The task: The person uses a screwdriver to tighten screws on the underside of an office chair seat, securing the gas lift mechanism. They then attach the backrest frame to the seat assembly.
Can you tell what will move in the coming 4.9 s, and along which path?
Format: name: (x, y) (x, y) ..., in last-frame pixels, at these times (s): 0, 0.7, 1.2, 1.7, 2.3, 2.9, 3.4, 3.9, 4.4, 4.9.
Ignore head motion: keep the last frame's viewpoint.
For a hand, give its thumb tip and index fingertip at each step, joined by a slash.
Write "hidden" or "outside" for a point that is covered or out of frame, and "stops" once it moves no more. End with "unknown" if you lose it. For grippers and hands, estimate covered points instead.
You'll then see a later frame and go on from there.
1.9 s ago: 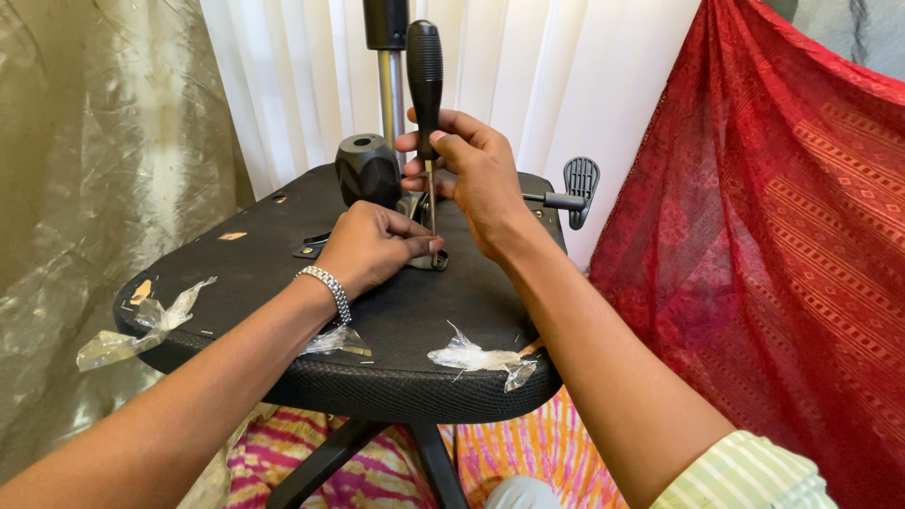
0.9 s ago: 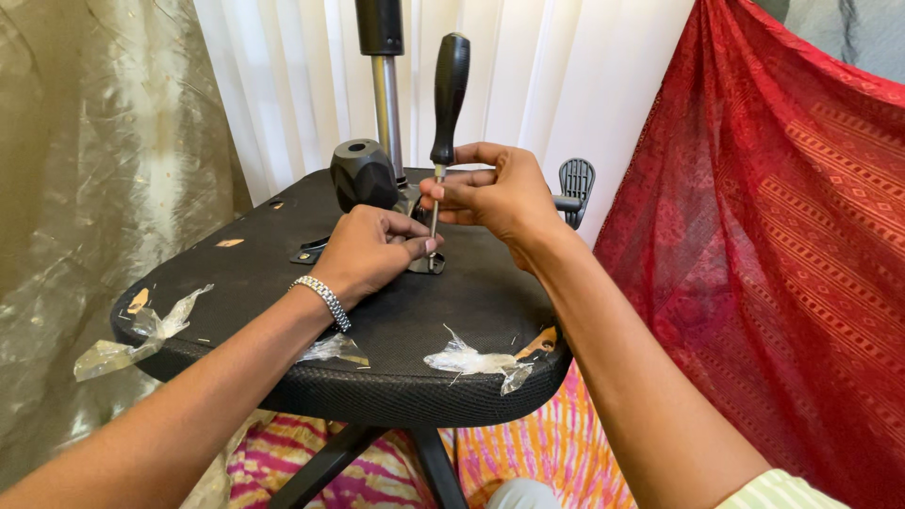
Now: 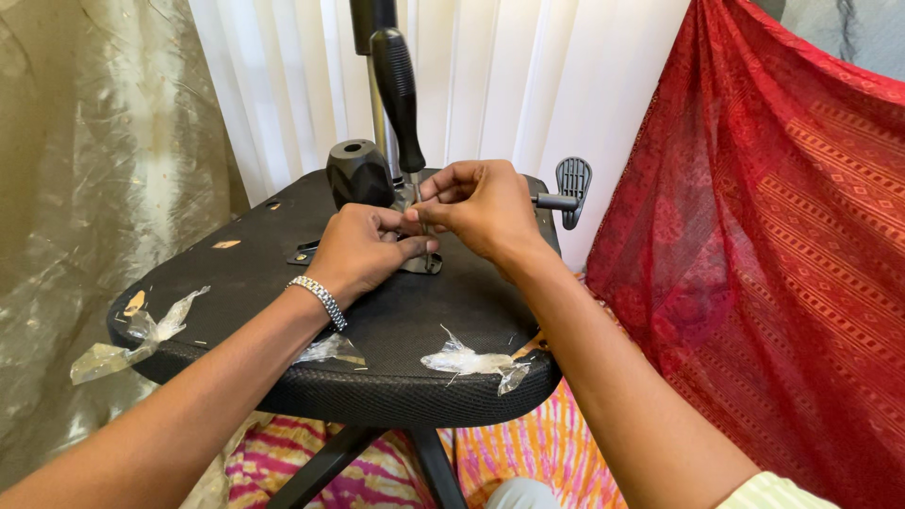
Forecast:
black-handled screwdriver: (404, 127) (439, 126) (429, 126) (420, 127) (424, 127) (403, 132) (414, 132) (443, 133) stops
right hand: (418, 211)/(424, 201) (421, 201)/(425, 200) (415, 199)/(409, 195) (417, 209)/(434, 202) (432, 194)/(425, 182) (411, 201)/(399, 195) (415, 212)/(429, 207) (427, 197)/(420, 192) (423, 198)/(421, 193) (428, 203)/(436, 197)

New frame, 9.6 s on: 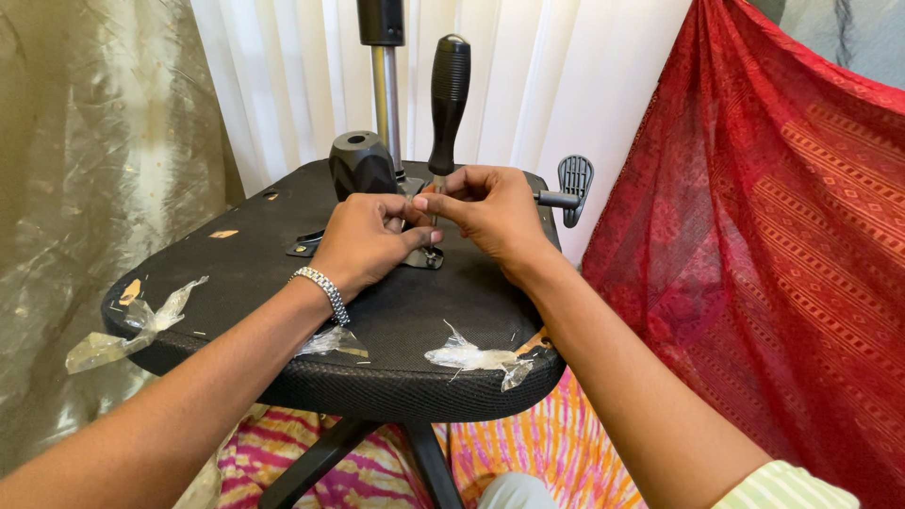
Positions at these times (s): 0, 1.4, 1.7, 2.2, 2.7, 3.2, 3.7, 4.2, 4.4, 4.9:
black-handled screwdriver: (445, 131) (424, 132) (412, 132) (429, 131) (446, 136) (440, 133) (458, 137) (439, 136) (449, 136) (439, 139)
right hand: (424, 198)/(439, 207) (420, 210)/(432, 194) (424, 202)/(428, 189) (424, 203)/(433, 202) (419, 206)/(446, 200) (432, 189)/(453, 181) (434, 199)/(421, 192) (417, 208)/(442, 199) (421, 205)/(424, 189) (430, 214)/(452, 207)

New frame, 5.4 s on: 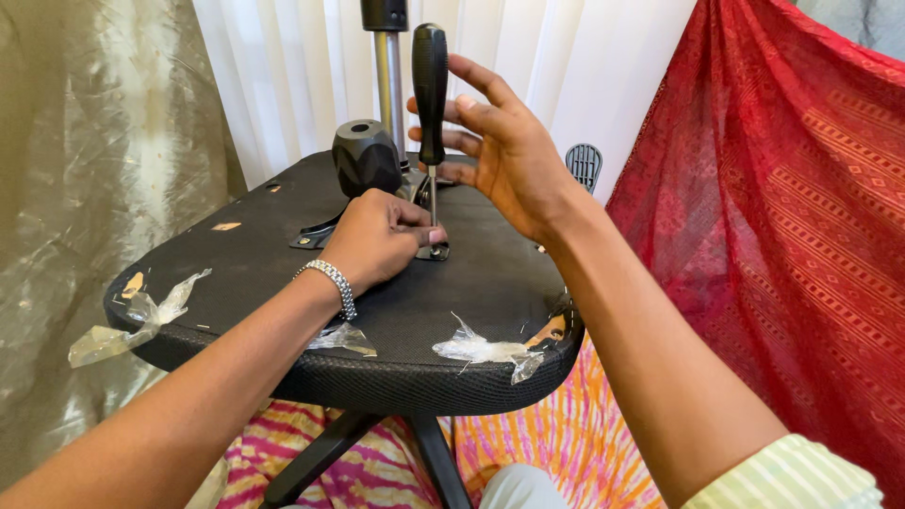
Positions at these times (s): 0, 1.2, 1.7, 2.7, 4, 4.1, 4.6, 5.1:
black-handled screwdriver: (431, 122) (449, 138) (453, 133) (440, 140) (448, 142) (460, 147) (449, 137) (462, 137)
left hand: (440, 235)/(433, 229) (439, 254)/(426, 247) (438, 257)/(424, 254) (439, 262)/(425, 258) stops
right hand: (463, 101)/(448, 57) (423, 105)/(435, 32) (449, 89)/(444, 32) (418, 98)/(420, 34) (424, 107)/(439, 58) (418, 97)/(456, 66) (437, 90)/(426, 40) (464, 77)/(438, 34)

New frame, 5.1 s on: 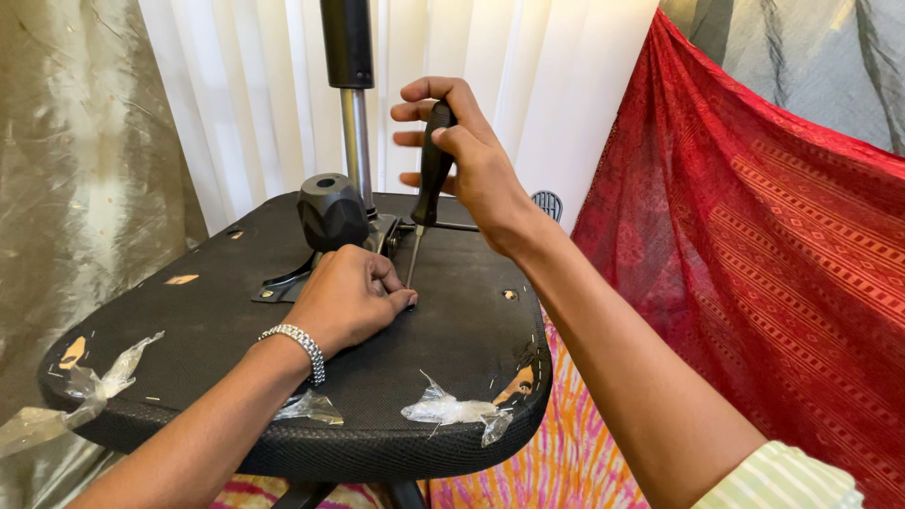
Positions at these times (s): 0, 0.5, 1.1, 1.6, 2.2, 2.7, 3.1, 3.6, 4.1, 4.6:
left hand: (411, 300)/(396, 305) (415, 302)/(398, 299) (411, 300)/(397, 295) (414, 300)/(399, 304) (413, 300)/(401, 299) (416, 299)/(405, 294) (410, 296)/(403, 292) (417, 304)/(402, 293) (417, 296)/(404, 298) (415, 294)/(401, 287)
right hand: (432, 132)/(406, 92) (409, 131)/(422, 114) (394, 138)/(439, 122) (419, 82)/(449, 139) (429, 81)/(400, 128) (420, 81)/(428, 131) (413, 76)/(414, 119) (451, 78)/(438, 123) (404, 69)/(390, 106) (412, 77)/(409, 141)

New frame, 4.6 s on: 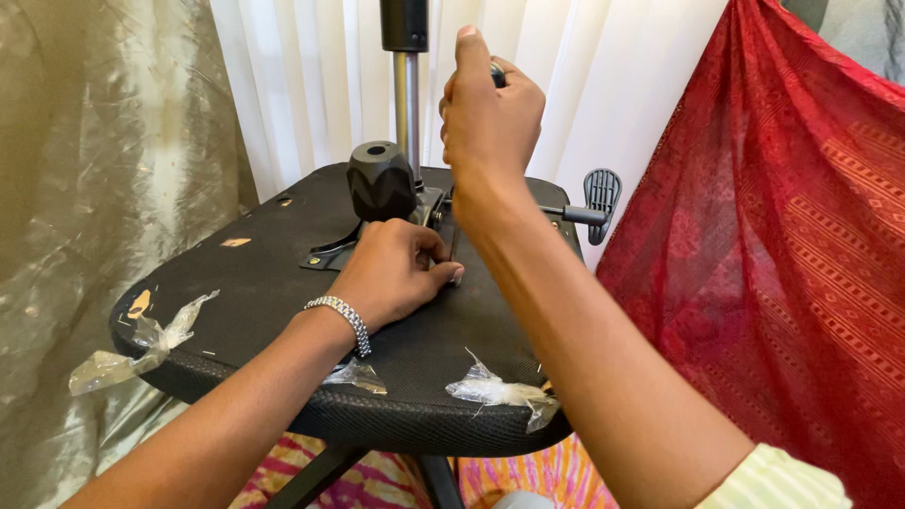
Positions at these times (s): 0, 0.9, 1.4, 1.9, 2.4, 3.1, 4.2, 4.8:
black-handled screwdriver: (472, 161) (468, 166) (474, 162) (476, 161) (468, 160) (472, 160) (462, 155) (429, 154)
right hand: (472, 31)/(463, 104) (469, 48)/(454, 106) (469, 40)/(465, 49) (500, 28)/(473, 86) (448, 10)/(419, 50) (490, 31)/(472, 63) (429, 97)/(438, 73) (404, 144)/(416, 73)

